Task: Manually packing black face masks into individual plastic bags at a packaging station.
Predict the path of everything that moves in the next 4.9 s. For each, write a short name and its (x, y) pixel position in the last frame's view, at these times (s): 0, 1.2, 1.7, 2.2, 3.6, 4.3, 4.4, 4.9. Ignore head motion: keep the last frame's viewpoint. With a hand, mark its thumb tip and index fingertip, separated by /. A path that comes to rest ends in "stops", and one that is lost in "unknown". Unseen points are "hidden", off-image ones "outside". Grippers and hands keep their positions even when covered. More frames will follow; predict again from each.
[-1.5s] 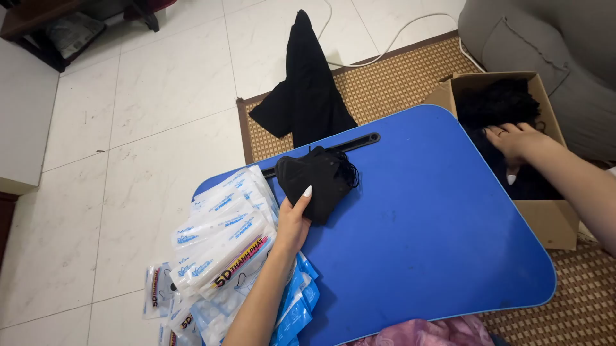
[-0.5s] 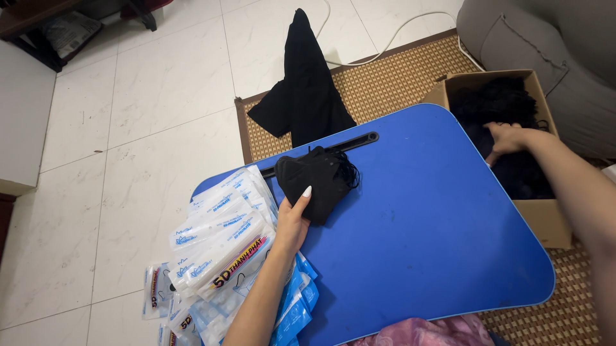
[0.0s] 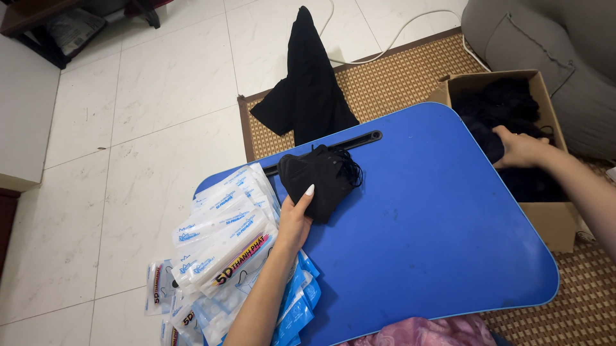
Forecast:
large bundle of black face masks: (510, 152) (520, 142) hidden hidden (417, 168) (418, 169) (419, 172) (413, 177)
right hand: (490, 171)/(495, 129) (527, 162)/(549, 121) unknown

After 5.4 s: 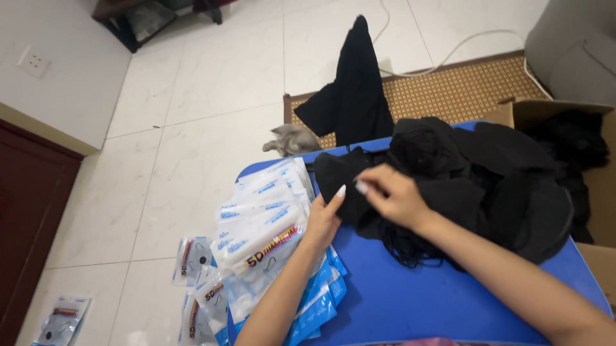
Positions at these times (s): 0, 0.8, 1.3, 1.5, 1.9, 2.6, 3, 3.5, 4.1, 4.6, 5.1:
right hand: (364, 187)/(361, 176) (356, 209)/(354, 183) (351, 214)/(350, 174) (356, 206)/(352, 175) (354, 208)/(350, 173) (352, 209)/(352, 171) (352, 213)/(352, 180) (355, 209)/(352, 178) (359, 206)/(353, 178) (360, 198)/(352, 177) (367, 194)/(349, 176)

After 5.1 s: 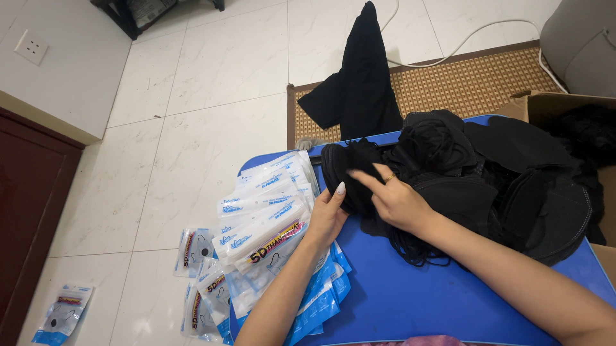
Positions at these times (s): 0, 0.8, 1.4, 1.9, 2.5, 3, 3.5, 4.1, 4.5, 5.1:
left hand: (345, 185)/(352, 177) (332, 183)/(348, 174) (338, 184)/(348, 174) (337, 183)/(350, 174) (334, 183)/(349, 176) (329, 182)/(349, 176) stops
right hand: (373, 190)/(354, 172) (360, 200)/(355, 169) (369, 191)/(356, 167) (359, 201)/(356, 170) (368, 193)/(360, 165) (362, 201)/(357, 170) (365, 200)/(358, 170) (360, 209)/(358, 172) (369, 193)/(359, 172) (359, 204)/(355, 171)

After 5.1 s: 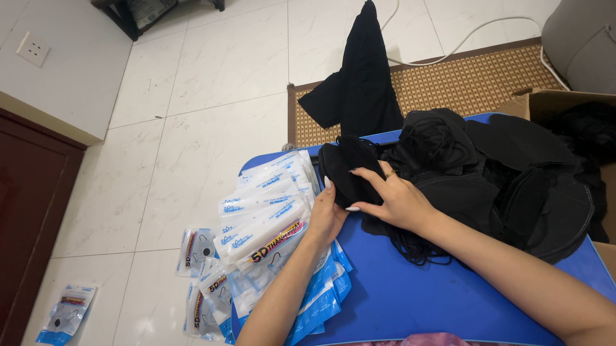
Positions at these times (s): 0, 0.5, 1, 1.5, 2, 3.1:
left hand: (329, 182)/(350, 174) (330, 180)/(352, 172) (333, 185)/(350, 178) (333, 181)/(354, 176) (340, 185)/(351, 180) (344, 186)/(352, 177)
right hand: (359, 203)/(355, 170) (375, 187)/(357, 161) (359, 201)/(356, 168) (372, 187)/(359, 164) (359, 205)/(353, 167) (366, 197)/(355, 164)

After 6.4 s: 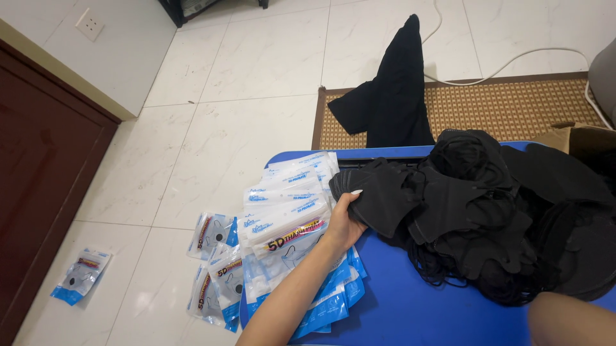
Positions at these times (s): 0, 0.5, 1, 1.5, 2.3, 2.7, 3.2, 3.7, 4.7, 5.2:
small stack of black face masks: (376, 195) (373, 197) (374, 193) (363, 188) stops
left hand: (355, 194)/(370, 190) (353, 194)/(368, 191) (358, 193)/(366, 183) (361, 192)/(366, 182) (354, 189)/(368, 183) (353, 189)/(367, 181) (350, 187)/(368, 182) stops

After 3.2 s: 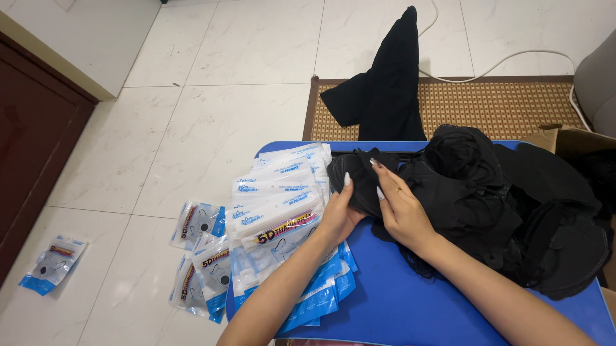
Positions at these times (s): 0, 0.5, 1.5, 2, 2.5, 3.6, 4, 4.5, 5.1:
right hand: (385, 192)/(369, 167) (365, 203)/(366, 171) (391, 192)/(369, 176) (371, 201)/(370, 171) (373, 198)/(370, 170) (372, 201)/(367, 175) (368, 201)/(367, 171) (368, 203)/(367, 172) (383, 193)/(371, 169)

